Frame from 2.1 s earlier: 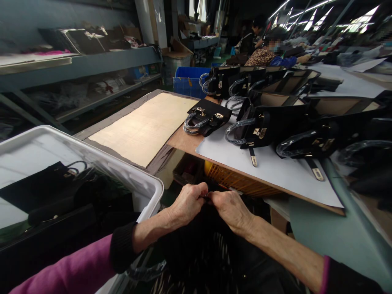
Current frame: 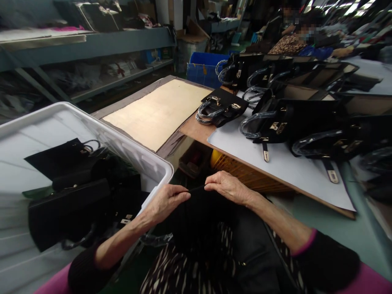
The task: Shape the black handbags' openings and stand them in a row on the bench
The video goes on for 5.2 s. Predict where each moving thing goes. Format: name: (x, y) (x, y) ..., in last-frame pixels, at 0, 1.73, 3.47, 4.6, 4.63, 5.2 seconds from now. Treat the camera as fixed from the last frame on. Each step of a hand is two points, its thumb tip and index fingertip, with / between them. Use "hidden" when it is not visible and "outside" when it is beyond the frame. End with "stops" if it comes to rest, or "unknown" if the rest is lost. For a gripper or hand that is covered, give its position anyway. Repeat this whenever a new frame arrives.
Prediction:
black handbag with gold clasp: (222, 108) (222, 108) (226, 183) (217, 217) (217, 213) (222, 213)
left hand: (189, 193)/(189, 201) (206, 161)/(198, 158) unknown
right hand: (206, 186)/(209, 193) (197, 112)/(196, 123) (235, 189)/(225, 174) (256, 219)/(251, 220) (259, 219)/(256, 222) (269, 221)/(269, 228)

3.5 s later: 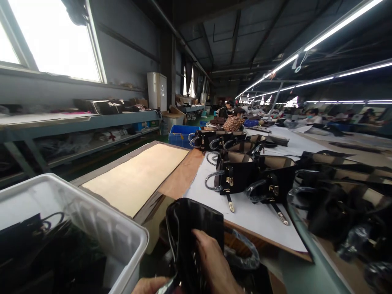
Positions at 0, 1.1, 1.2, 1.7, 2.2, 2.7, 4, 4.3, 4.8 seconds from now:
black handbag with gold clasp: (196, 241) (188, 288) (188, 281) (195, 281) (197, 283) (205, 283) (207, 276) stops
right hand: (198, 243)/(191, 230) (219, 276)/(219, 282) (220, 274)/(221, 280) (223, 270)/(226, 280) (226, 268)/(228, 278) (235, 270)/(235, 274) (236, 258)/(233, 253) (238, 255)/(234, 256) (236, 257)/(229, 245)

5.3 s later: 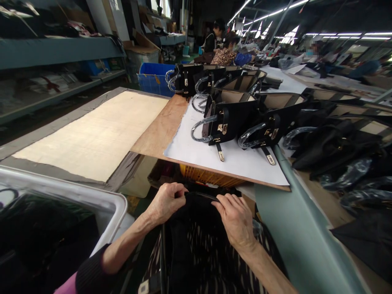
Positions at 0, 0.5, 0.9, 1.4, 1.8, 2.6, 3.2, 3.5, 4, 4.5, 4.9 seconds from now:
black handbag with gold clasp: (193, 229) (189, 230) (188, 229) (186, 227) (188, 226) (203, 238) (207, 249) (208, 245) (198, 242) (203, 244) (198, 246)
left hand: (180, 199)/(178, 202) (181, 200)/(180, 203) (181, 197)/(180, 202) (183, 197)/(182, 202) (184, 197)/(184, 202) (189, 216)/(188, 193) (201, 212)/(204, 210) (199, 206)/(200, 210) (193, 205)/(194, 210) (193, 242)/(182, 204) (164, 241)/(166, 236)
right hand: (215, 201)/(217, 201) (208, 197)/(208, 198) (204, 194)/(206, 199) (201, 194)/(201, 195) (199, 193)/(203, 200) (210, 199)/(214, 205) (215, 205)/(217, 210) (213, 205)/(217, 211) (208, 209)/(211, 212) (210, 200)/(212, 208) (217, 210)/(227, 215)

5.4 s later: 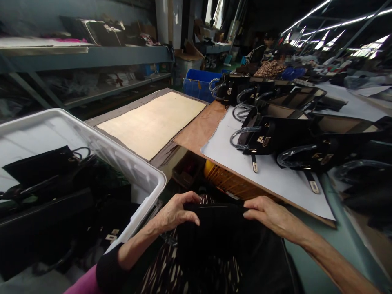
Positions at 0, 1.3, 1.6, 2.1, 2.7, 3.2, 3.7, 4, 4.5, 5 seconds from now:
black handbag with gold clasp: (224, 238) (227, 221) (224, 227) (228, 233) (223, 234) (219, 233) (215, 233) (216, 233) (216, 238) (212, 242)
left hand: (202, 222)/(201, 207) (201, 190)/(199, 196) (196, 200)/(205, 202) (215, 204)/(219, 204) (222, 204)/(217, 210) (219, 207)/(213, 213) (214, 209)/(211, 213) (196, 204)/(196, 212) (196, 207)/(196, 217) (198, 208)/(194, 194)
right hand: (246, 213)/(258, 220) (247, 203)/(261, 211) (240, 210)/(254, 218) (241, 212)/(255, 219) (238, 212)/(247, 218) (230, 204)/(232, 211) (226, 208)/(223, 213) (229, 209)/(231, 214) (230, 214)/(228, 218) (196, 229)/(199, 215)

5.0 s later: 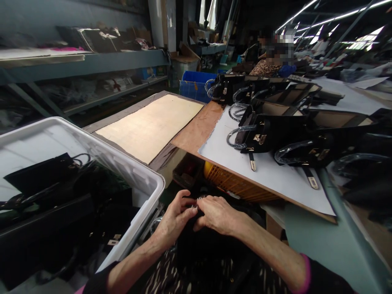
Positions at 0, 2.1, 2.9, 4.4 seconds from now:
black handbag with gold clasp: (211, 243) (204, 224) (201, 225) (198, 228)
left hand: (196, 210)/(193, 195) (190, 192)/(189, 193) (192, 197)/(192, 199) (196, 203)/(195, 206)

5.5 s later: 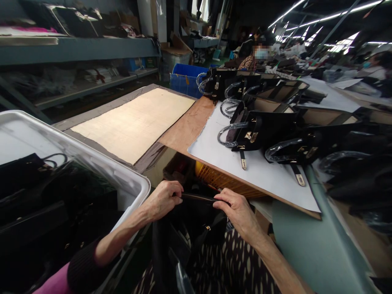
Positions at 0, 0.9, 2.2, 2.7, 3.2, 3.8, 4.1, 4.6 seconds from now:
black handbag with gold clasp: (187, 229) (187, 231) (187, 233) (233, 247) (200, 251) (199, 242) (202, 242) (208, 239)
left hand: (179, 199)/(178, 203) (179, 197)/(182, 201) (186, 197)/(187, 202) (211, 259)/(191, 198) (161, 233)/(172, 232) (164, 224)/(174, 224) (165, 218)/(176, 210) (186, 222)/(197, 191)
right hand: (216, 201)/(212, 203) (204, 199)/(205, 202) (191, 201)/(191, 206) (232, 207)/(242, 212) (245, 224)/(254, 237) (236, 221)/(237, 229) (235, 221)/(239, 229) (237, 222)/(236, 232)

